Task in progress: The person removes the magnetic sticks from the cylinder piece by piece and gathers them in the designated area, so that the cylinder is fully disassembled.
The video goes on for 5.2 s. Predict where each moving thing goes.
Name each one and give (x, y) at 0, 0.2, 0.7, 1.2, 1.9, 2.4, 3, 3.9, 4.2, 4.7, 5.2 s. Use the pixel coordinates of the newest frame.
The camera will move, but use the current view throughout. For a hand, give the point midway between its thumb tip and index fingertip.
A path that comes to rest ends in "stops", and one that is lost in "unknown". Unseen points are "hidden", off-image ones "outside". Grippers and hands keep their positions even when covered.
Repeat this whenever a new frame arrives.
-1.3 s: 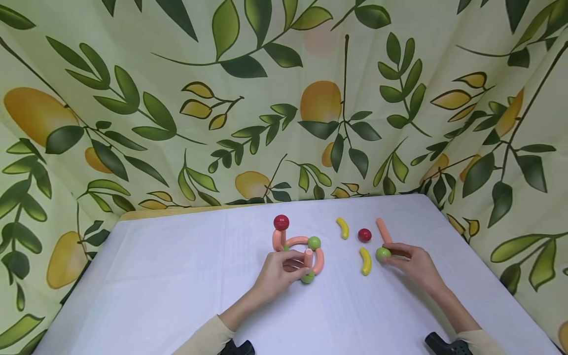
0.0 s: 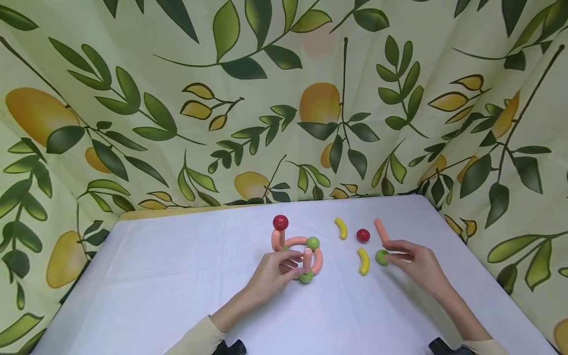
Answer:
straight pink stick: (307, 259) (307, 259) (307, 259) (307, 259) (307, 260) (307, 258) (310, 256) (321, 244) (326, 244) (359, 236) (388, 233)
left hand: (307, 268) (303, 271) (300, 293) (304, 300) (310, 299) stops
right hand: (389, 254) (382, 255) (352, 255) (327, 255) (310, 259) (310, 258) (313, 253) (330, 237) (336, 236) (368, 228) (397, 224)

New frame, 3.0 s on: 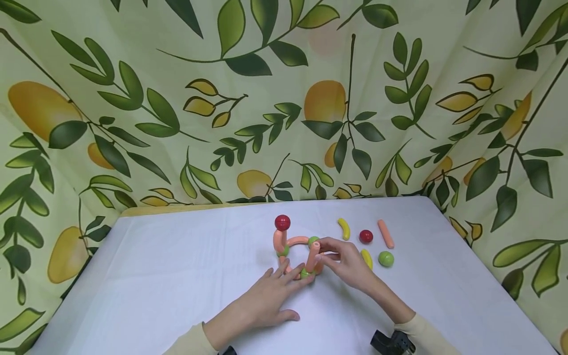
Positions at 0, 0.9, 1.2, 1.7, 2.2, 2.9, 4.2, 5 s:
straight pink stick: (312, 256) (324, 245) (329, 245) (362, 237) (392, 234) (403, 245) stops
right hand: (316, 253) (333, 238) (339, 237) (372, 229) (402, 226) (410, 236) (408, 233) (340, 250)

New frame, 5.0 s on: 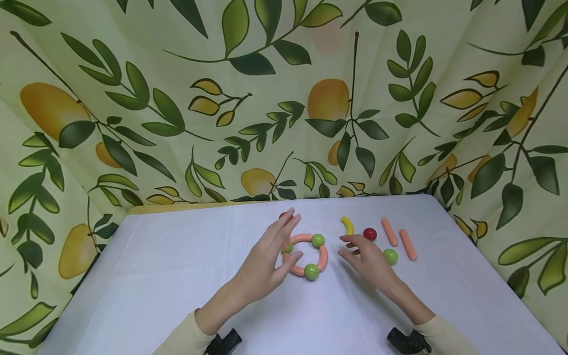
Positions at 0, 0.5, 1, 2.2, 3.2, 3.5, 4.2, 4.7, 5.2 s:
red ball: (284, 217) (284, 217) (289, 221) (295, 241) (298, 241) (298, 241) (298, 241) (300, 241) (303, 242)
left hand: (304, 238) (289, 214) (296, 220) (302, 241) (305, 243) (305, 243) (306, 243) stops
right hand: (344, 248) (318, 253) (312, 259) (324, 253) (326, 245) (321, 248) (306, 262) (308, 257) (310, 258)

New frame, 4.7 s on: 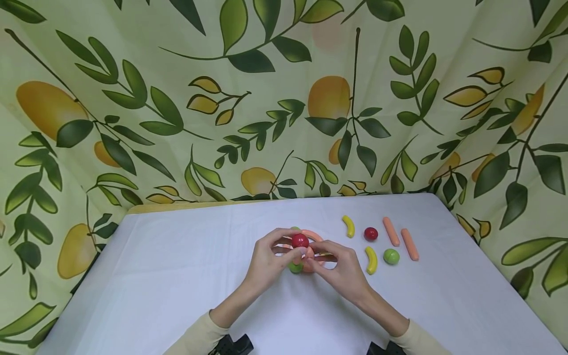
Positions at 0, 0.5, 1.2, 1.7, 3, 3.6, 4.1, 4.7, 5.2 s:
curved pink stick: (308, 259) (308, 260) (326, 254) (345, 252) (350, 255) stops
left hand: (307, 243) (310, 244) (307, 243) (306, 243) (305, 241) (304, 242) (301, 248) (299, 258) (301, 259)
right hand: (308, 257) (311, 258) (329, 249) (348, 246) (351, 246) (353, 245) (344, 245) (321, 242) (303, 248)

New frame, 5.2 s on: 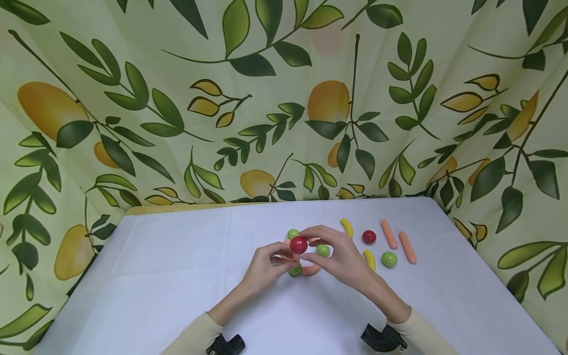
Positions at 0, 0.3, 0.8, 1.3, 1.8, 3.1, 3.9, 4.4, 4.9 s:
red ball: (298, 245) (297, 246) (296, 245) (300, 245) (303, 244) (375, 255) (395, 278) stops
right hand: (303, 250) (299, 251) (298, 249) (302, 246) (305, 246) (379, 256) (398, 283) (403, 278) (409, 269)

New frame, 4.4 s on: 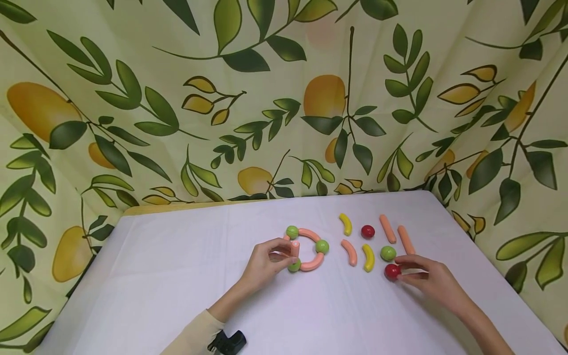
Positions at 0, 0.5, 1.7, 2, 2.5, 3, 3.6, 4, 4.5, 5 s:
straight pink stick: (295, 251) (294, 251) (295, 252) (295, 252) (295, 251) (295, 250) (301, 246) (308, 238) (334, 238) (384, 231)
right hand: (402, 273) (407, 263) (328, 253) (310, 250) (295, 250) (296, 248) (305, 239) (312, 233) (338, 231) (390, 221)

